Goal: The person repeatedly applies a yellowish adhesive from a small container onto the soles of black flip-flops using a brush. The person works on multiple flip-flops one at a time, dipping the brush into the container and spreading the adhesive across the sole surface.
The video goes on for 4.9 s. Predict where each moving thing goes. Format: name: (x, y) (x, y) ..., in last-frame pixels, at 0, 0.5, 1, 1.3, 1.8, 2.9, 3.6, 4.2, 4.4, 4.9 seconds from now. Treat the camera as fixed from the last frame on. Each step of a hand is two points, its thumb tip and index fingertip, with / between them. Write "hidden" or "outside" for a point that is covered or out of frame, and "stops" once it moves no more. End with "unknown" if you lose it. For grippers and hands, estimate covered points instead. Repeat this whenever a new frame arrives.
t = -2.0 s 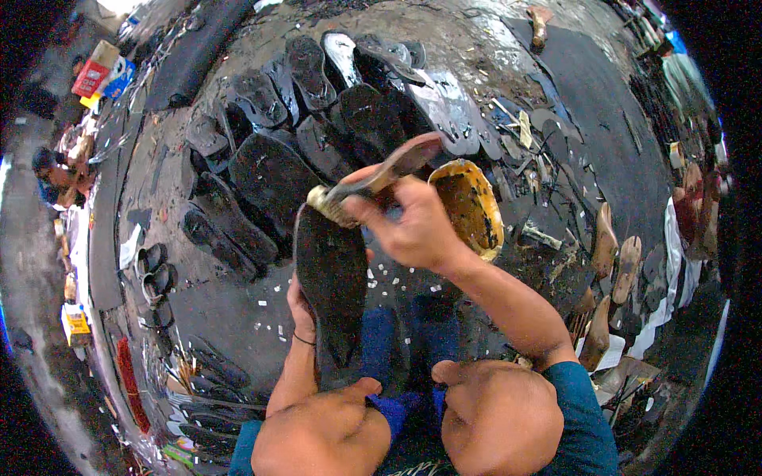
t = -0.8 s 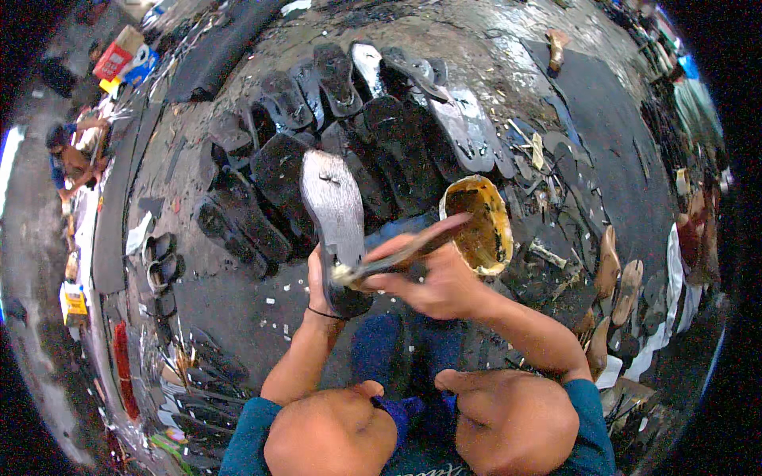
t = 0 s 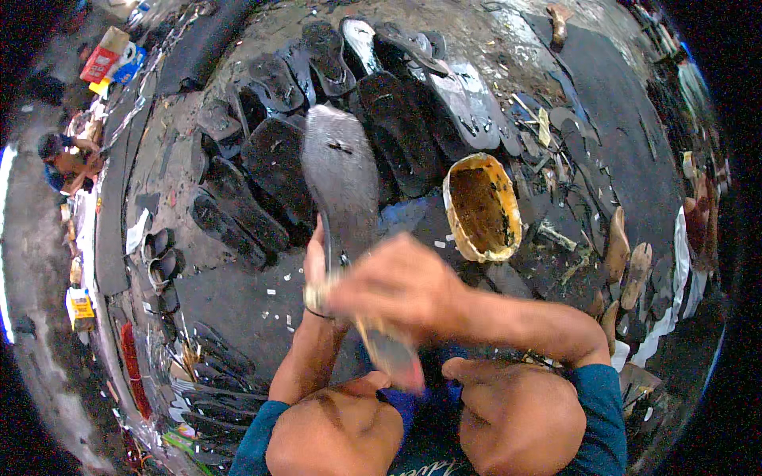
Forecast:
glue brush: (367, 333) (375, 247) (418, 282) (456, 252) (468, 223) (486, 183) (506, 217) (375, 176) (345, 238) (361, 273)
black flip-flop: (342, 196) (312, 212) (299, 145) (244, 91) stops
black flip-flop: hidden hidden hidden hidden hidden (311, 309) (336, 300) (330, 270) (351, 275) (315, 263)
left hand: (324, 220)/(357, 216) (308, 226)/(333, 212) (272, 155)/(291, 139) (242, 156)/(253, 148) (240, 392)/(220, 392) (354, 348)/(338, 329) (334, 275)/(336, 260) (298, 229)/(338, 205) (313, 240)/(339, 217) (275, 237)/(312, 207)
right hand: (373, 310)/(337, 294) (377, 259)/(360, 246) (393, 312)/(386, 296) (422, 275)/(423, 262) (453, 230)/(453, 222) (478, 192)/(496, 185) (481, 242)/(477, 236) (368, 206)/(364, 189) (351, 241)/(342, 225) (364, 289)/(345, 277)

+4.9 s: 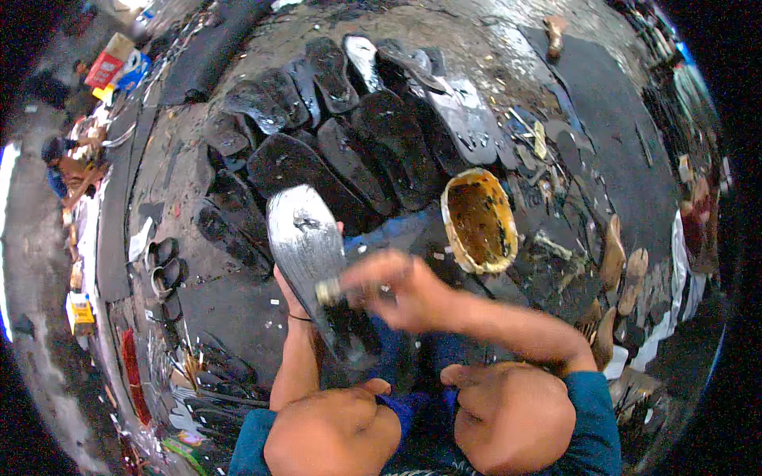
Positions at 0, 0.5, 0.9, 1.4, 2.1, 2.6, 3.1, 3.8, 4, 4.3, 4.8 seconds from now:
glue brush: (363, 282) (515, 190) (449, 230) (402, 260) (367, 254) (390, 377) (458, 215) (478, 198) (514, 209) (517, 293) (413, 235)
black flip-flop: (319, 274) (337, 311) (338, 234) (306, 220) (369, 224) (310, 219) (348, 185) (290, 90) stops
black flip-flop: hidden hidden hidden hidden hidden hidden hidden (326, 331) (347, 297) (353, 292) (366, 290)
left hand: (281, 248)/(317, 220) (311, 326)/(334, 320) (315, 246)/(349, 239) (298, 241)/(325, 226) (315, 240)/(344, 230) (298, 235)/(316, 217) (319, 201)/(341, 190) (341, 353)/(314, 335) (347, 326)/(335, 313) (362, 319)/(348, 304) (334, 243)/(360, 233)
right hand: (366, 297)/(348, 286) (494, 204)/(500, 200) (419, 267)/(415, 248) (382, 283)/(358, 251) (357, 292)/(328, 274) (367, 339)/(345, 323) (437, 226)/(440, 216) (480, 202)/(488, 193) (501, 223)/(511, 216) (512, 294)/(521, 290) (392, 256)/(385, 237)

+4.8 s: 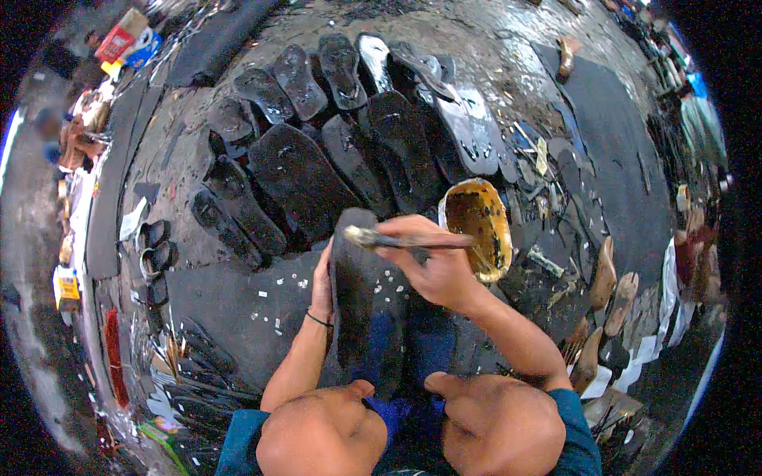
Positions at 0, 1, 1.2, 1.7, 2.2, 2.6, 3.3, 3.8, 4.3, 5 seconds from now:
glue brush: (407, 239) (424, 167) (370, 308) (529, 230) (411, 229) (383, 307) (372, 260) (371, 336) (499, 237) (515, 301)
black flip-flop: (354, 292) (348, 284) (315, 269) (334, 317) (342, 224) (311, 214) (367, 226) (284, 197) (374, 155) (374, 155)
left hand: (326, 241)/(352, 234) (297, 247)/(334, 222) (277, 246)/(302, 232) (298, 330)/(318, 325) (322, 229)/(355, 224) (292, 226)/(322, 217) (325, 229)/(354, 225) (262, 200)/(288, 190) (362, 264)/(360, 252) (208, 319)/(201, 319)
right hand: (385, 258)/(379, 239) (391, 195)/(390, 180) (365, 311)/(356, 298) (495, 249)/(506, 244) (398, 248)/(397, 226) (369, 311)/(349, 285) (362, 353)/(334, 340) (377, 336)/(360, 321) (477, 242)/(480, 234) (517, 311)/(524, 303)

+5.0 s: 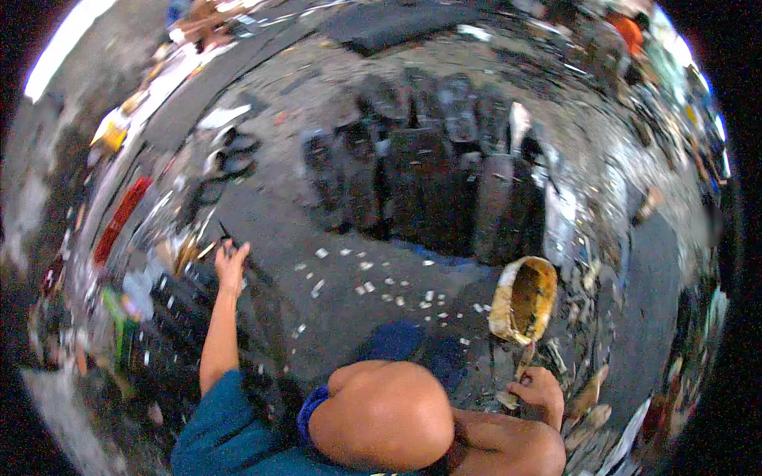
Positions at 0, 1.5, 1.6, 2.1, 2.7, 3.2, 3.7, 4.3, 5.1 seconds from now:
glue brush: (519, 375) (457, 296) (467, 260) (471, 271) (545, 324) (495, 250) (439, 345) (416, 351) (545, 331)
black flip-flop: (244, 268) (459, 275) (468, 295) (440, 265) (389, 297) (503, 251) (497, 230) (476, 217) (561, 157)
left hand: (250, 245)/(240, 239) (400, 220)/(438, 233) (412, 240)/(440, 247) (386, 221)/(418, 224) (343, 289)/(362, 295) (423, 238)/(451, 250) (417, 222)/(443, 232) (410, 202)/(436, 208) (379, 255)/(370, 228)
right hand: (517, 383)/(524, 380) (445, 304)/(449, 288) (455, 274)/(459, 258) (453, 280)/(456, 269) (538, 329)/(544, 326) (468, 273)/(475, 254) (444, 333)/(441, 305) (421, 351)/(419, 323) (537, 325)/(533, 318)

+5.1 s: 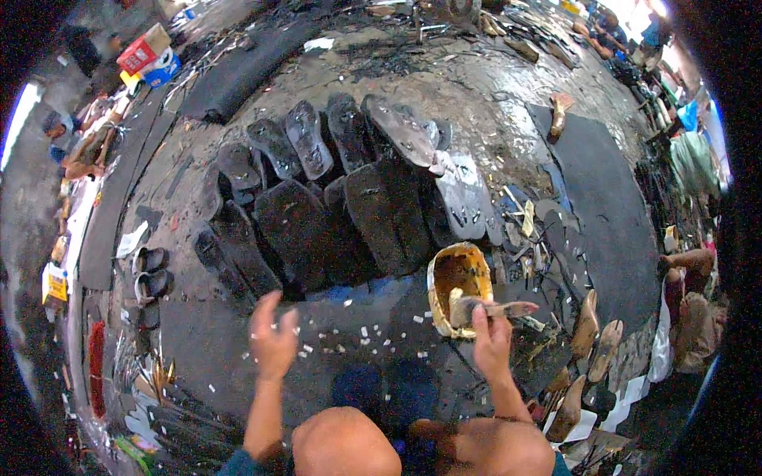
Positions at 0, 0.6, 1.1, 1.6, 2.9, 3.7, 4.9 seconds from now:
glue brush: (491, 309) (460, 262) (486, 343) (461, 292) (399, 238) (479, 319) (350, 382)
black flip-flop: hidden (184, 432) (259, 396) (337, 350) (335, 325) (313, 349) (340, 262)
left hand: (290, 317)/(271, 297) (187, 438)/(167, 426) (342, 378)/(324, 359) (364, 358)/(357, 327) (302, 291)/(338, 275) (280, 353)/(304, 350) (321, 268)/(352, 267)
right hand: (477, 309)/(472, 303) (455, 263)/(469, 259) (482, 350)/(487, 342) (466, 289)/(451, 283) (381, 256)/(382, 240) (476, 331)/(481, 322) (350, 363)/(325, 351)

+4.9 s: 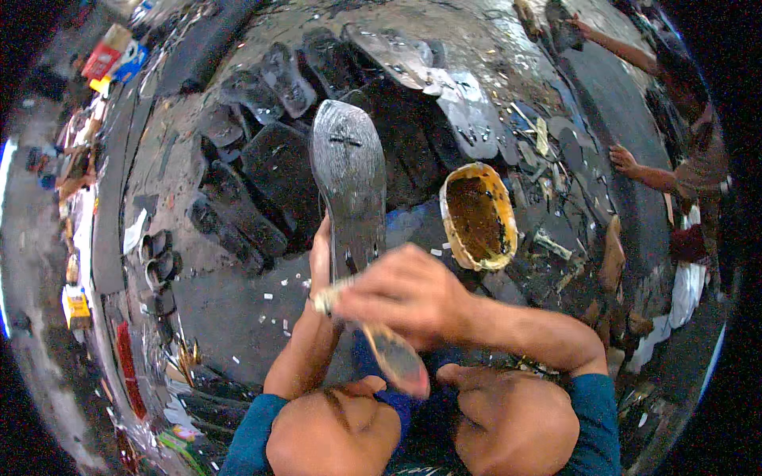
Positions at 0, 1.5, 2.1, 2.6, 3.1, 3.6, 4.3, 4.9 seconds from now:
glue brush: (375, 333) (526, 197) (529, 289) (461, 241) (427, 147) (430, 147) (491, 193) (389, 204)
black flip-flop: (352, 196) hidden (343, 61) stops
black flip-flop: hidden (221, 388) (352, 293) (347, 297) (354, 267) (354, 264) (334, 295) (352, 212)
left hand: (332, 207)/(367, 201) (237, 384)/(218, 395) (332, 313)/(323, 301) (350, 269)/(354, 250) (320, 229)/(365, 210) (315, 231)/(357, 205) (297, 315)/(317, 308) (329, 223)/(365, 215)
right hand: (373, 311)/(342, 301) (516, 219)/(521, 208) (522, 288)/(528, 286) (435, 264)/(434, 243) (401, 168)/(402, 154) (402, 161)/(404, 147) (486, 202)/(493, 195) (374, 242)/(368, 222)

